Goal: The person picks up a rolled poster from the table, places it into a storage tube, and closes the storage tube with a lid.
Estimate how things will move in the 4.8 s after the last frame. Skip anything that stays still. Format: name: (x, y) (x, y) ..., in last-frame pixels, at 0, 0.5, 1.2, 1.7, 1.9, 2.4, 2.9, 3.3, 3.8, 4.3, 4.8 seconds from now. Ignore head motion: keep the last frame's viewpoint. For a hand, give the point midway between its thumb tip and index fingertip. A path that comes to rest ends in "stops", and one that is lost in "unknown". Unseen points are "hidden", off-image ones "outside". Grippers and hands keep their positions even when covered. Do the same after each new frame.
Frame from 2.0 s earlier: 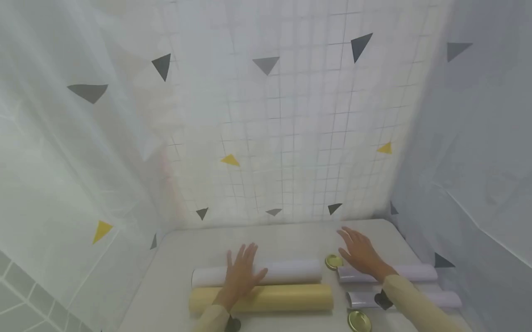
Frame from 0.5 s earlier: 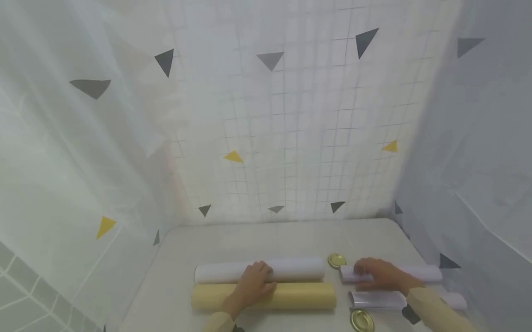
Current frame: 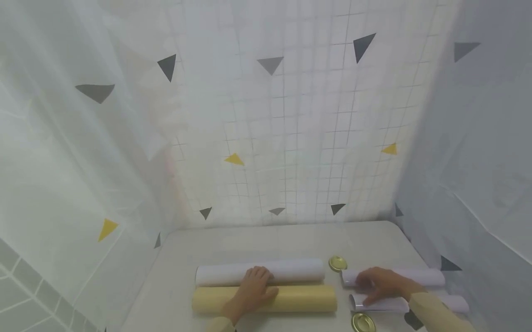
white rolled poster: (409, 303) (408, 304) (402, 301) (396, 298) (394, 298) (391, 297) (390, 297) (390, 297) (391, 299) (391, 301) (388, 303)
left hand: (280, 283) (283, 292) (283, 298) (283, 298) (283, 300) (284, 296) (284, 293) (283, 293) (283, 294) (286, 297) (286, 298)
right hand: (368, 295) (372, 303) (361, 294) (354, 290) (348, 289) (345, 290) (343, 292) (343, 288) (342, 291) (345, 295) (344, 300)

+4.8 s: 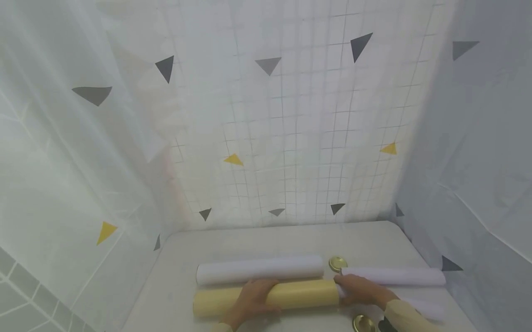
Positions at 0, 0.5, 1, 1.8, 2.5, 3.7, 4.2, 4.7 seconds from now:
white rolled poster: (387, 301) (384, 302) (378, 300) (362, 295) (348, 291) (350, 294) (348, 294) (344, 291)
right hand: (343, 299) (344, 298) (364, 298) (358, 295) (346, 292) (357, 295) (365, 296) (356, 292)

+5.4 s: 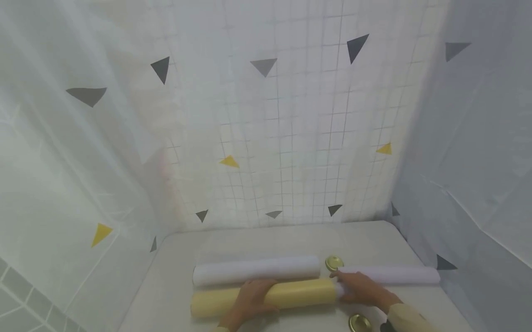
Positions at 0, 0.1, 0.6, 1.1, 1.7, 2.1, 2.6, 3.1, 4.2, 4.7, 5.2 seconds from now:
right hand: (340, 290) (339, 291) (337, 294) (348, 300) (357, 298) (352, 296) (347, 294) (340, 294) (347, 297) (342, 297) (338, 293)

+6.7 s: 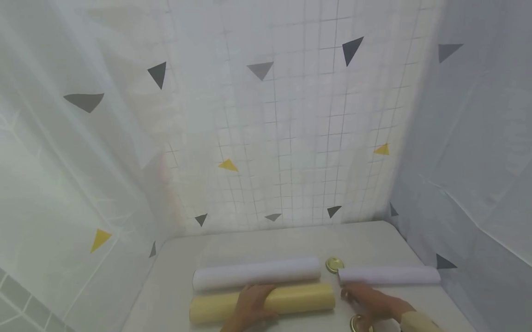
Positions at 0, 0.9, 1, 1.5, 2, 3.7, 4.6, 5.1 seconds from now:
gold metal lid: (361, 324) (360, 323) (359, 323) (358, 315) (356, 310) hidden (348, 297) (337, 290)

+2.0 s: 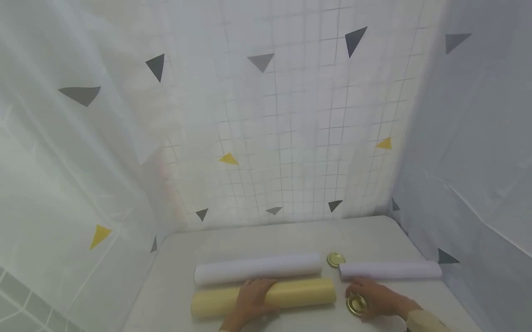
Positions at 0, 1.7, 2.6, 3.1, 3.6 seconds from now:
gold metal lid: (357, 304) hidden (349, 292) (338, 285) hidden

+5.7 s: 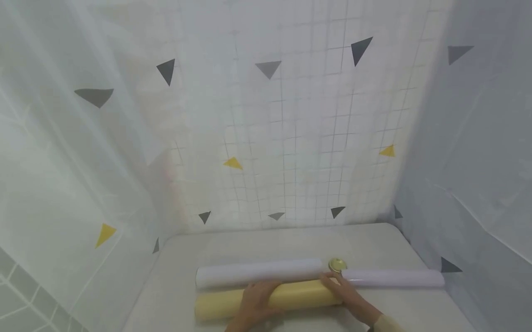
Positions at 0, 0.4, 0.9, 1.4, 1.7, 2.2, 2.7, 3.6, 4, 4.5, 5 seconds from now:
yellow storage tube: hidden (268, 298) (266, 299) (264, 302) (265, 305) (264, 308) stops

